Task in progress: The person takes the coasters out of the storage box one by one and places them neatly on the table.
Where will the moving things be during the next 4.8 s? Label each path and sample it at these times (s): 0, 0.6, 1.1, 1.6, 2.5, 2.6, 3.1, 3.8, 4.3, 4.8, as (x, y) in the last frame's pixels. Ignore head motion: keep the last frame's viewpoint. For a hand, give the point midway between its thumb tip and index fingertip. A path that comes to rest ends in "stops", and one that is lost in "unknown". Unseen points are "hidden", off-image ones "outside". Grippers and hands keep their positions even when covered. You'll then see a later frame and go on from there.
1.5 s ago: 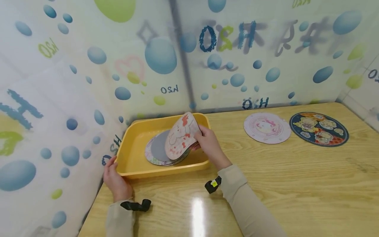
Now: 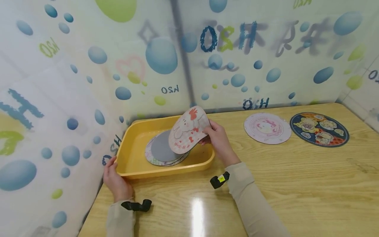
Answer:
pink rabbit coaster: (189, 130) (198, 128) (208, 124) (216, 122) (227, 124) (228, 123) (228, 126) (225, 132) stops
right hand: (199, 126) (210, 122) (220, 119) (228, 118) (240, 121) (241, 122) (239, 124) (233, 130) (234, 130) (240, 127)

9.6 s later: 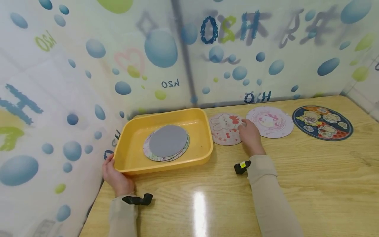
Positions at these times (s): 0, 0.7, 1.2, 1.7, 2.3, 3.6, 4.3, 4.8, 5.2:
right hand: (239, 122) (238, 123) (240, 123) (244, 115) (230, 111) (181, 131) (179, 142) stops

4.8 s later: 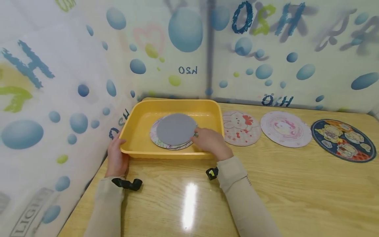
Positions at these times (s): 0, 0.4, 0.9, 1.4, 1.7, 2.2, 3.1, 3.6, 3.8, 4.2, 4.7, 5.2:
right hand: (189, 135) (188, 136) (184, 141) (185, 141) (185, 141) (182, 140) (172, 144) (177, 136) (180, 132) (183, 130) (181, 132) (191, 122)

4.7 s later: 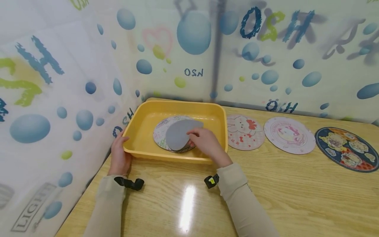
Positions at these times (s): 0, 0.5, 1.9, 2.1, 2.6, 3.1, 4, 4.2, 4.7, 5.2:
gray round coaster: (182, 134) (184, 130) (184, 135) (184, 135) (184, 136) (184, 136) (186, 130) (186, 133) (186, 129) (187, 119)
right hand: (185, 134) (196, 124) (189, 130) (189, 130) (190, 134) (191, 135) (193, 129) (194, 128) (194, 127) (198, 121)

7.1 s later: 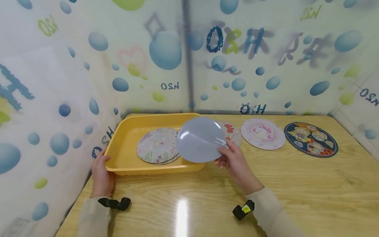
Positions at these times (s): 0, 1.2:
gray round coaster: (201, 140) (246, 154)
right hand: (215, 143) (260, 157)

